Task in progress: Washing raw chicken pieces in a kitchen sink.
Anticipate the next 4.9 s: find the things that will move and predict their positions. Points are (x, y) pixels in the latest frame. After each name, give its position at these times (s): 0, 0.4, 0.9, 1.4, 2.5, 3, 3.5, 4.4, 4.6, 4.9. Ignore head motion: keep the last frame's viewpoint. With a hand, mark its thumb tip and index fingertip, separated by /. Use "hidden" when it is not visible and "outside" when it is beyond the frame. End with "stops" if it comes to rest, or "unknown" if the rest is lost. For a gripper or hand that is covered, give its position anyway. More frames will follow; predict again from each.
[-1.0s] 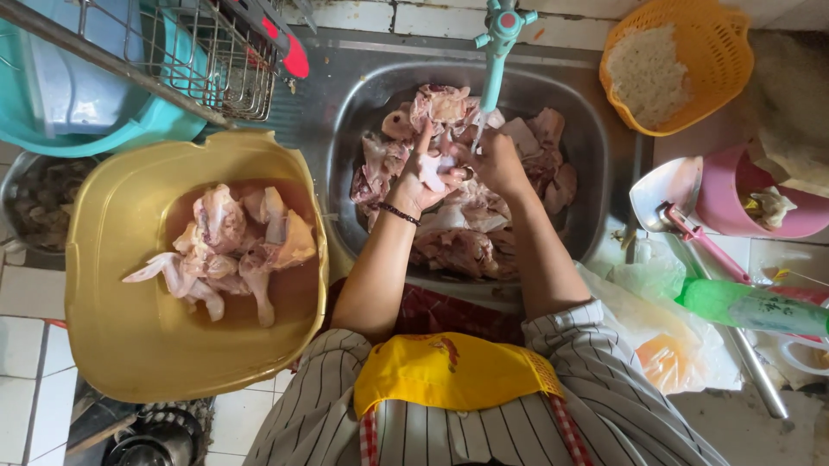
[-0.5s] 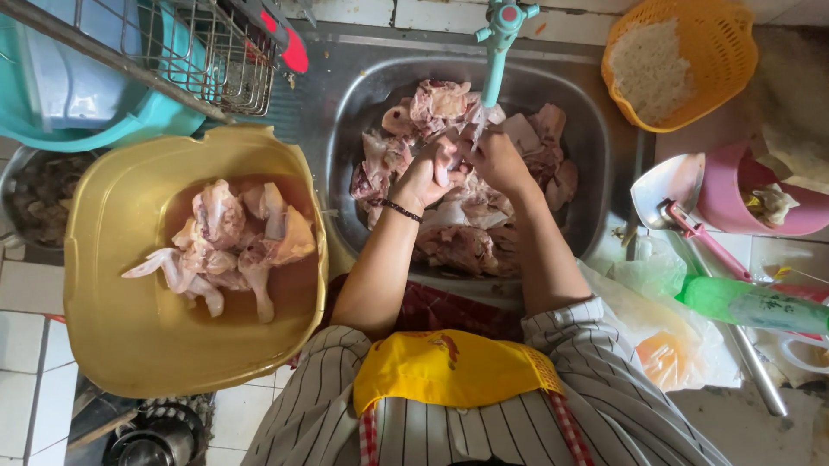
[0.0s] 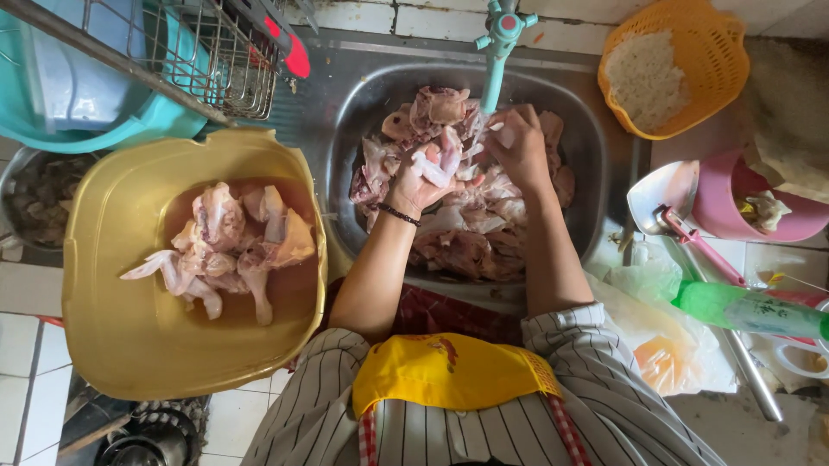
raw chicken wing: (440, 158) (453, 158) (437, 165) (449, 166) (470, 176) (471, 167) (463, 167) stops
left hand: (434, 157)/(435, 143) (445, 164)/(441, 162) (440, 159)/(425, 156) (457, 170)/(440, 162) (453, 133)/(455, 129) (455, 132)/(460, 118) (451, 133)/(464, 130) (454, 135)/(464, 134) (443, 134)/(452, 131) (454, 133)/(458, 125)
right hand: (484, 139)/(490, 126) (473, 131)/(477, 133) (486, 125)/(490, 125) (452, 142)/(464, 128) (448, 133)/(457, 144) (490, 115)/(472, 133) (485, 129)/(474, 145) (479, 136)/(476, 143) (465, 141)/(465, 143) (477, 134)/(474, 143)

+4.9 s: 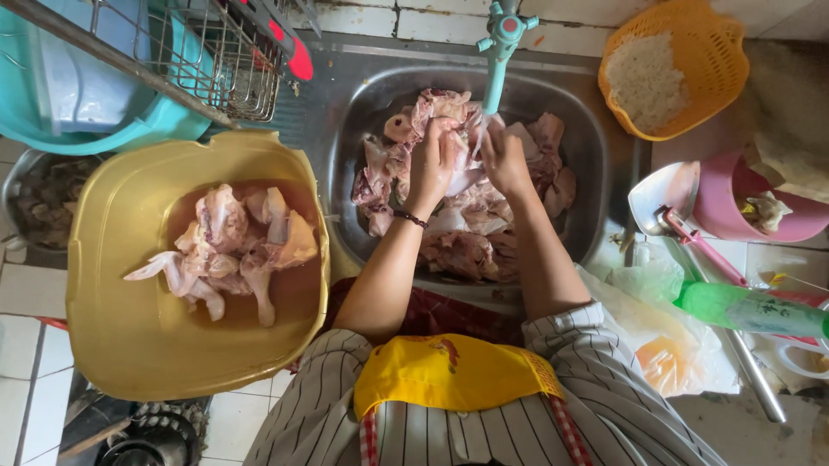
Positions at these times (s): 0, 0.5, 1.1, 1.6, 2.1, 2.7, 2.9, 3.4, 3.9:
raw chicken wing: (462, 160) (466, 170) (464, 169) (472, 161) (480, 157) (469, 156) (469, 156) (463, 158) (454, 146)
left hand: (453, 132)/(458, 124) (460, 140)/(447, 112) (458, 138)/(457, 117) (461, 137)/(472, 140) (464, 141)/(465, 144) (467, 144)/(472, 133) (462, 155)/(475, 141) (450, 148)/(471, 118) (428, 122)/(447, 108)
right hand: (477, 133)/(474, 142) (459, 139)/(463, 152) (467, 126)/(463, 139) (494, 119)/(480, 129) (511, 106)/(498, 127) (489, 119)/(484, 136) (492, 116)/(484, 132) (478, 126)/(489, 127) (473, 137)/(475, 135)

